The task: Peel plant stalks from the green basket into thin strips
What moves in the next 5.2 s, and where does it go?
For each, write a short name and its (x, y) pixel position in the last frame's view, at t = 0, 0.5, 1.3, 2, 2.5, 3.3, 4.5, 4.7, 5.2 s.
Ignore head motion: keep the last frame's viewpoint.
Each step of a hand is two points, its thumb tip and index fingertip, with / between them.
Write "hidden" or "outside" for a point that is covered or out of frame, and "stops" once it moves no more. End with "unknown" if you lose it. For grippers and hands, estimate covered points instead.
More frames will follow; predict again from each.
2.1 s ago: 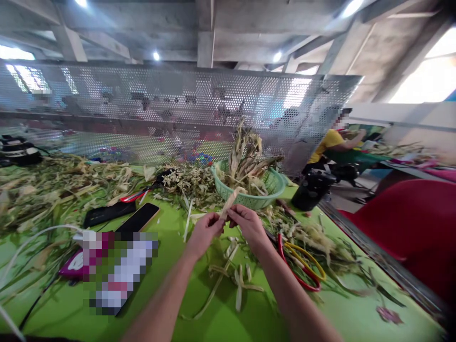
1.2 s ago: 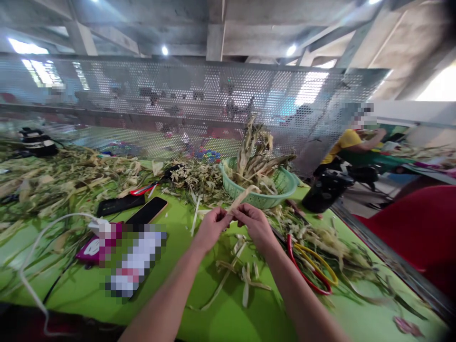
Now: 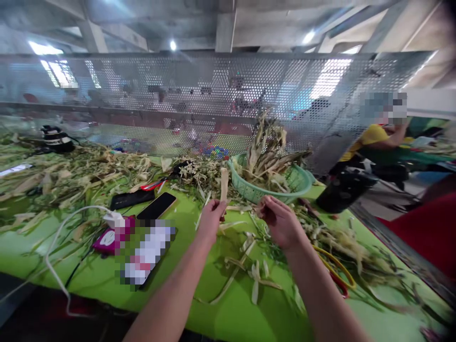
pale husk strip: (224, 188) (224, 191) (230, 192) (230, 196) (228, 195) (244, 203) (236, 198) (232, 194) (231, 194)
left hand: (227, 201)/(225, 207) (231, 203)/(226, 203) (236, 209)/(229, 206) (238, 211)/(232, 208) (234, 212)/(229, 209) (238, 212)/(234, 209) (240, 210)/(237, 214) (235, 209)/(232, 214) (234, 211)/(230, 214)
right hand: (264, 197)/(264, 206) (238, 216)/(231, 210) (237, 212)/(236, 212) (239, 210)/(241, 207) (238, 214)/(236, 213) (238, 211)/(240, 212) (238, 209)/(241, 215) (239, 209)/(239, 209) (235, 213)/(235, 213)

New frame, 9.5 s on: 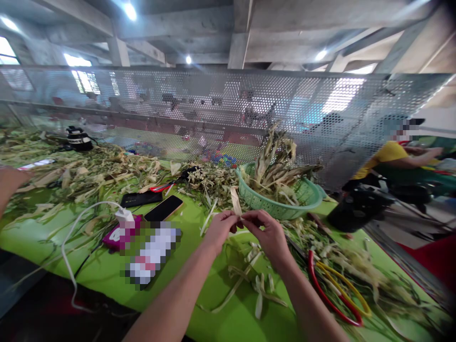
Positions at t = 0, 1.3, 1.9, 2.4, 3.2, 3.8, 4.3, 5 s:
pale husk strip: (236, 203) (241, 207) (239, 207) (241, 210) (242, 210) (239, 215) (243, 214) (249, 217)
left hand: (240, 217)/(241, 224) (242, 220)/(241, 223) (240, 219)/(238, 223) (245, 219)/(242, 224) (244, 219)/(241, 223) (241, 218)/(238, 219) (245, 216)/(242, 221) (249, 221)/(247, 222)
right hand: (245, 220)/(243, 218) (244, 220)/(245, 221) (244, 221)/(243, 219) (246, 219)/(247, 220) (246, 218)/(247, 219) (243, 220)/(244, 220) (245, 218)/(246, 219) (252, 215)/(252, 218)

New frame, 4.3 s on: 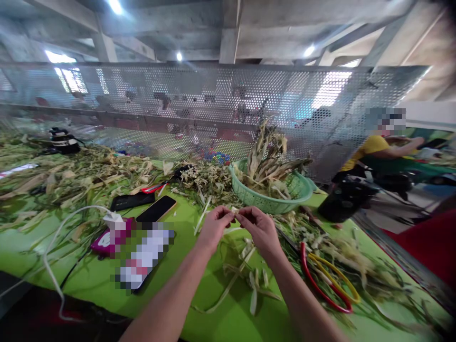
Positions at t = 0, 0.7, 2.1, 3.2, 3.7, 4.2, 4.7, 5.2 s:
pale husk strip: (235, 211) (241, 213) (238, 214) (243, 218) (238, 217) (239, 219) (244, 220) (269, 201)
red and yellow scissors: (318, 269) (318, 269) (330, 270) (288, 267) (287, 265) (293, 252) (320, 262) (320, 262)
left hand: (237, 213)/(235, 218) (242, 217)/(239, 219) (241, 219)/(238, 219) (245, 223)/(244, 225) (246, 224)/(243, 224) (246, 222)/(242, 223) (248, 223)/(243, 222) (250, 289)/(263, 280)
right hand: (237, 215)/(239, 216) (244, 211)/(244, 215) (319, 273)/(308, 248) (274, 272)/(268, 253) (270, 270)/(268, 258) (293, 244)/(287, 235) (244, 223)/(247, 224) (271, 204)/(273, 206)

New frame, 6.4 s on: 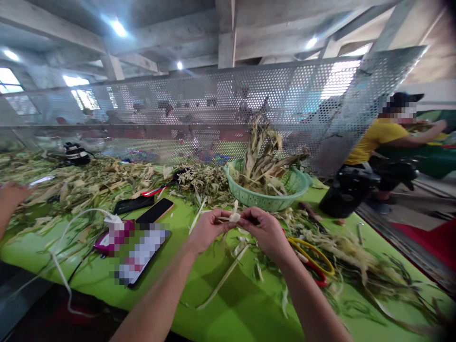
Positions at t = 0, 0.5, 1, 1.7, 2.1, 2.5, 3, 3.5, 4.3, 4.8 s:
left hand: (237, 224)/(236, 218) (237, 224)/(236, 221) (234, 222)/(229, 219) (236, 222)/(232, 219) (235, 219)/(234, 219) (228, 214)/(225, 214) (229, 216)/(227, 216) (235, 220)/(233, 217) (229, 215)/(228, 216) (228, 214)/(227, 214)
right hand: (237, 218)/(239, 221) (235, 222)/(239, 226) (233, 223)/(237, 226) (234, 215)/(236, 219) (235, 215)/(237, 218) (230, 218)/(232, 218) (230, 218)/(233, 217) (233, 216)/(236, 218) (231, 216)/(237, 216) (231, 216)/(232, 215)

